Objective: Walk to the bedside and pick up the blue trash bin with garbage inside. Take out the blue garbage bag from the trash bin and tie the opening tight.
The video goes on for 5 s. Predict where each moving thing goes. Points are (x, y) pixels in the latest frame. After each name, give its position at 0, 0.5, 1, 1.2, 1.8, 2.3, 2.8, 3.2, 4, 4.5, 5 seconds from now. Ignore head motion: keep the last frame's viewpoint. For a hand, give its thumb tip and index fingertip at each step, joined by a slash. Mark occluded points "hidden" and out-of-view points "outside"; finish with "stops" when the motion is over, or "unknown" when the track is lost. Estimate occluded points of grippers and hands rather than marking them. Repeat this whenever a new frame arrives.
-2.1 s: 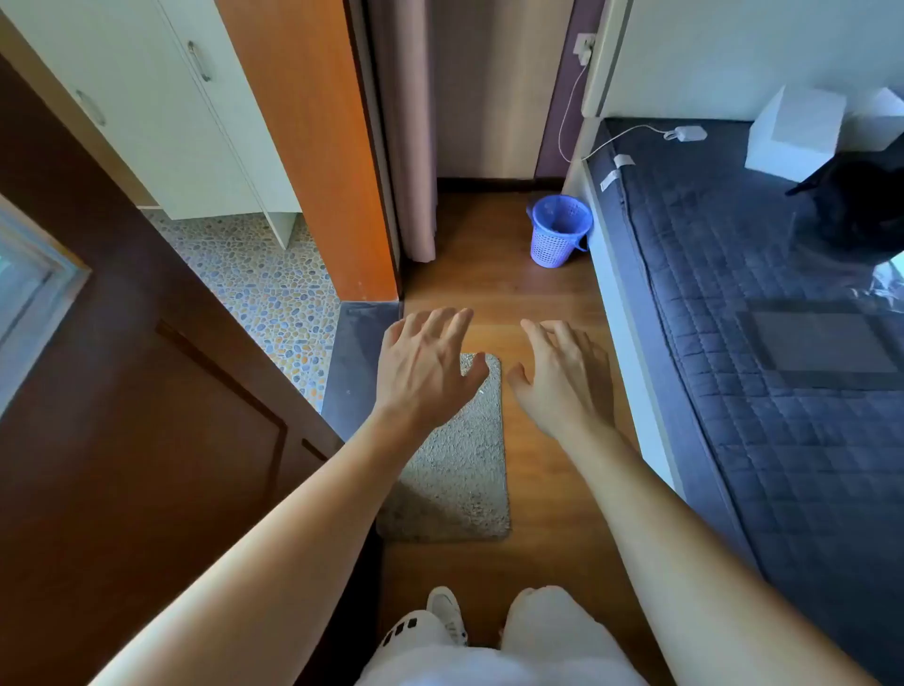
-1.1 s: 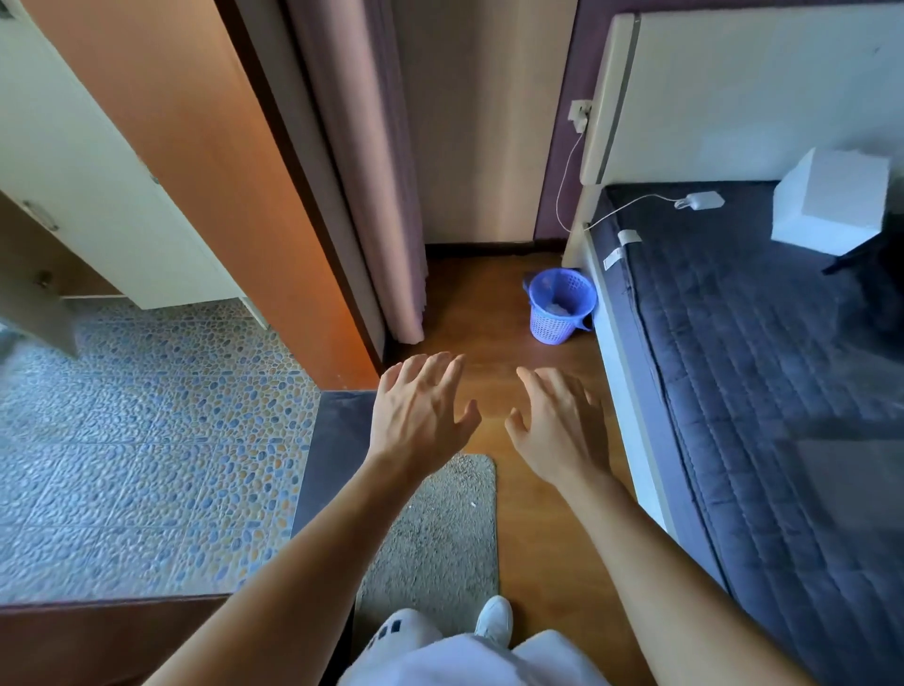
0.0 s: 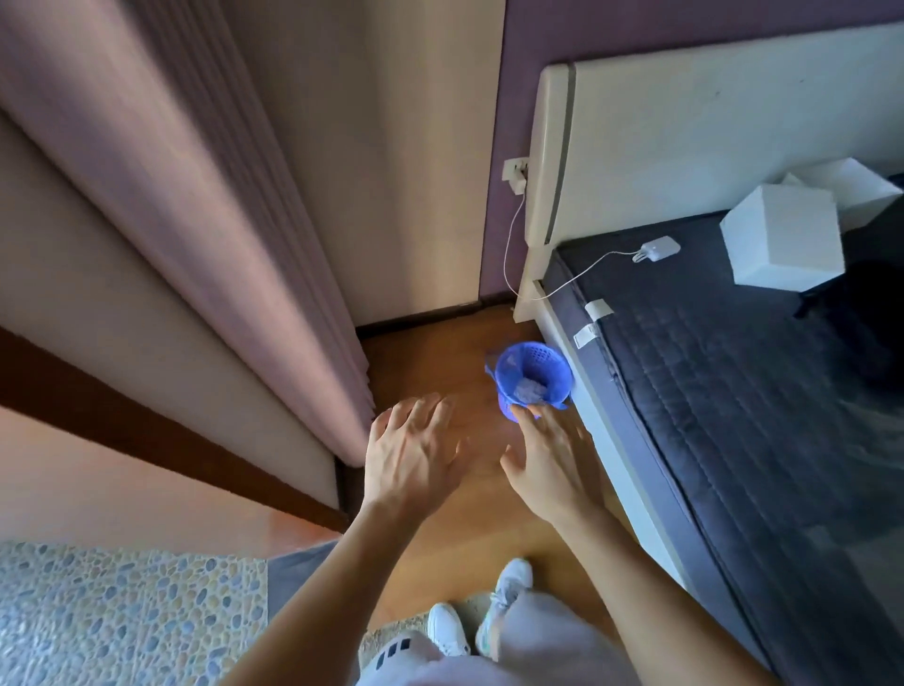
left hand: (463, 444)/(446, 405) (505, 315)/(494, 296) (536, 261)/(530, 250) (534, 268)/(525, 258) (508, 347)/(503, 339) (506, 375)/(501, 366) (511, 412)/(515, 398) (512, 409)/(514, 396) (514, 409)/(515, 395) (518, 404)/(520, 392) (487, 356)/(488, 362)
right hand: (509, 454)/(513, 416) (546, 343)/(553, 315) (568, 303)/(583, 280) (565, 310)/(580, 290) (543, 376)/(555, 364) (551, 400)/(563, 388) (551, 403)/(564, 399) (564, 407)/(559, 411) (570, 386)/(566, 389) (533, 362)/(528, 363) (533, 364)/(530, 371)

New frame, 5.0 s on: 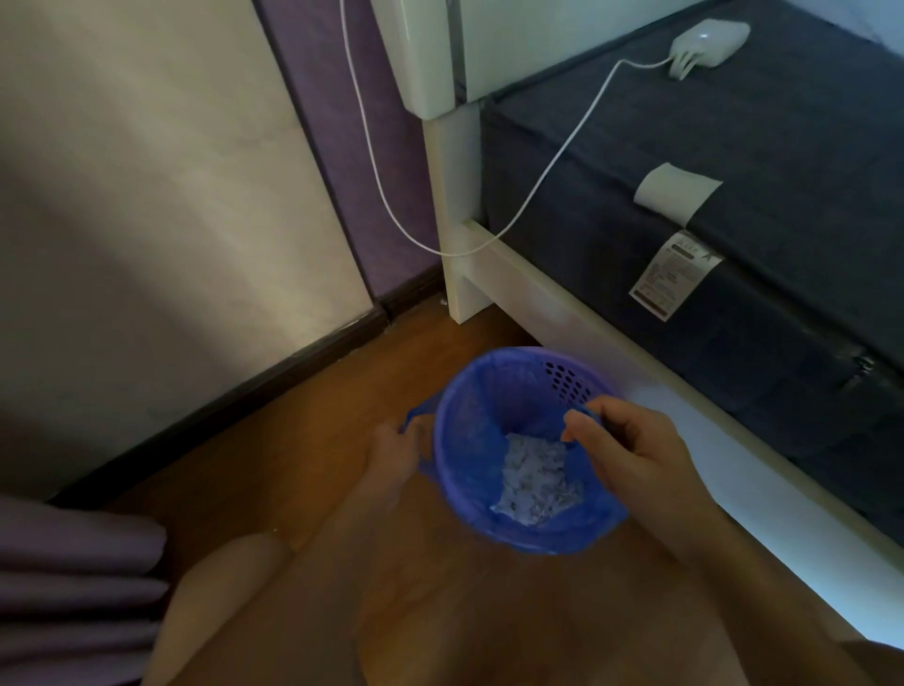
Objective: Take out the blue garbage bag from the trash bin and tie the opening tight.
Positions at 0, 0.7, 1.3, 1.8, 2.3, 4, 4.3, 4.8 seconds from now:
blue plastic garbage bag: (523, 455) (528, 423) (532, 442) (564, 442) (572, 451) (541, 465) (529, 473) (549, 456)
left hand: (417, 422)/(425, 435) (513, 293)/(511, 324) (557, 362)/(523, 283) (528, 320)/(534, 356) (609, 388)/(599, 376) (529, 414)/(548, 385) (536, 414)/(553, 397) (554, 413)/(568, 407)
right hand: (569, 422)/(566, 447) (601, 328)/(585, 283) (531, 352)/(535, 377) (691, 287)/(694, 317) (664, 274)/(677, 266) (545, 371)/(540, 383) (537, 448)/(534, 422) (568, 370)/(565, 383)

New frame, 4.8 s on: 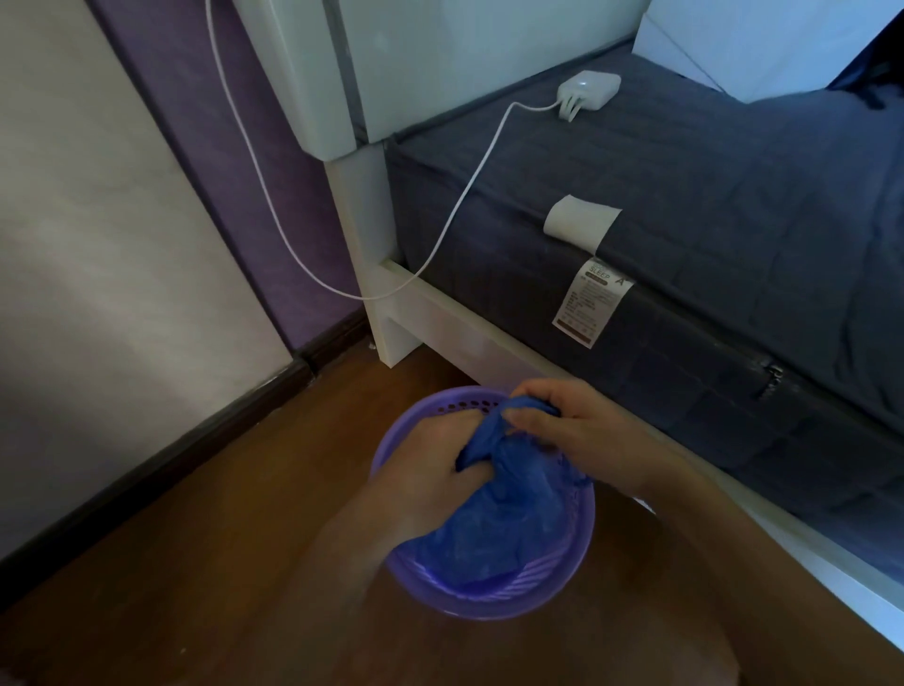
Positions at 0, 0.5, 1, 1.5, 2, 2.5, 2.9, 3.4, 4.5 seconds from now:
blue plastic garbage bag: (494, 512) (491, 514) (477, 518) (499, 515) (488, 519) (480, 511) (478, 525) (472, 525) (463, 515)
left hand: (493, 462)/(507, 454) (489, 457)/(512, 414) (468, 435)/(478, 442) (502, 443)/(526, 454) (486, 428)/(505, 440) (435, 429)/(448, 463) (423, 479)/(397, 493) (398, 456)/(376, 499) (340, 420)/(342, 441)
right hand: (502, 414)/(500, 429) (482, 430)/(474, 423) (479, 475)/(492, 453) (501, 440)/(501, 449) (491, 463)/(503, 443) (548, 398)/(539, 435) (554, 457)/(593, 485) (570, 416)/(557, 412) (611, 386)/(633, 418)

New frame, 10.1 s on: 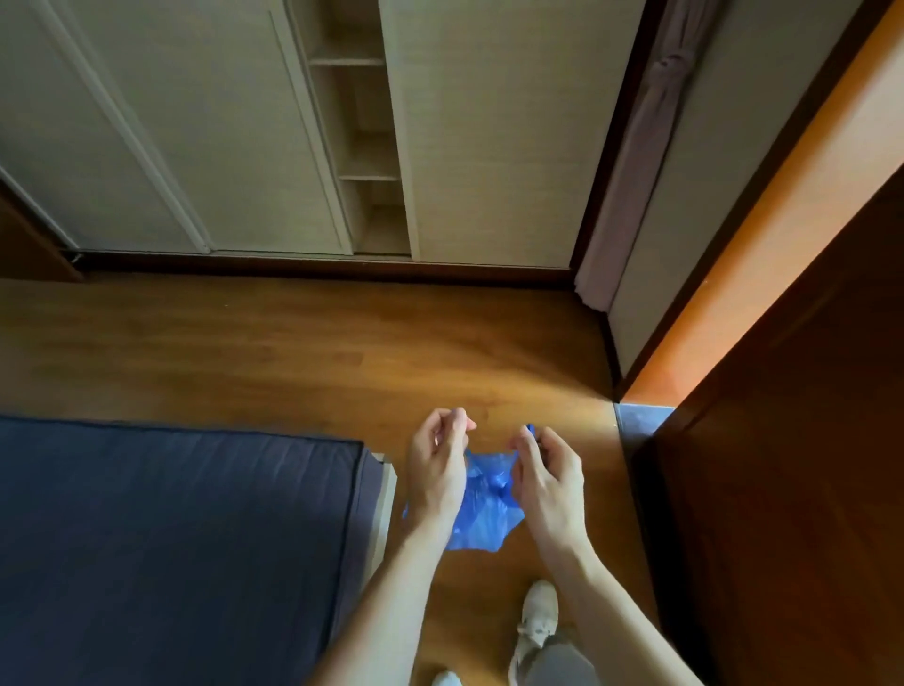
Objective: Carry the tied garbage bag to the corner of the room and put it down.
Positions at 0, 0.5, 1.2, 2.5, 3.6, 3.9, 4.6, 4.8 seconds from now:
blue plastic garbage bag: (482, 502) (520, 347) (469, 260) (207, 175) outside outside outside outside
left hand: (460, 414)/(473, 437) (492, 268)/(504, 278) (433, 208)/(444, 215) (167, 167)/(182, 172) outside outside outside outside
right hand: (521, 430)/(523, 466) (538, 277)/(528, 292) (480, 204)/(483, 219) (189, 147)/(196, 160) outside outside outside outside

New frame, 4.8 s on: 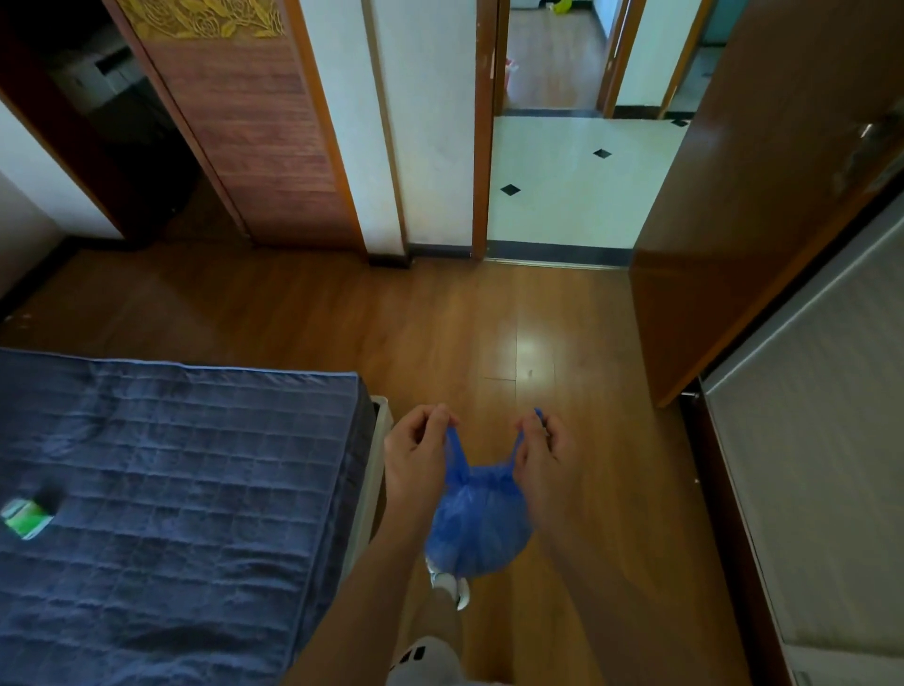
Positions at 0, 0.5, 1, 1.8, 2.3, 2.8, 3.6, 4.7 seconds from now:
blue plastic garbage bag: (479, 521) (437, 297) (433, 249) (451, 142) (412, 110) (401, 95) (406, 144) (420, 187)
left hand: (442, 408)/(462, 428) (407, 242)/(419, 253) (411, 186)/(422, 190) (425, 116)/(436, 118) (392, 88)/(398, 84) (374, 71)/(380, 72) (390, 134)/(391, 136) (416, 185)/(407, 176)
right hand: (528, 415)/(515, 442) (479, 252)/(467, 266) (470, 193)/(464, 204) (473, 107)/(467, 116) (437, 82)/(433, 88) (426, 73)/(423, 80) (421, 130)/(422, 134) (429, 188)/(432, 182)

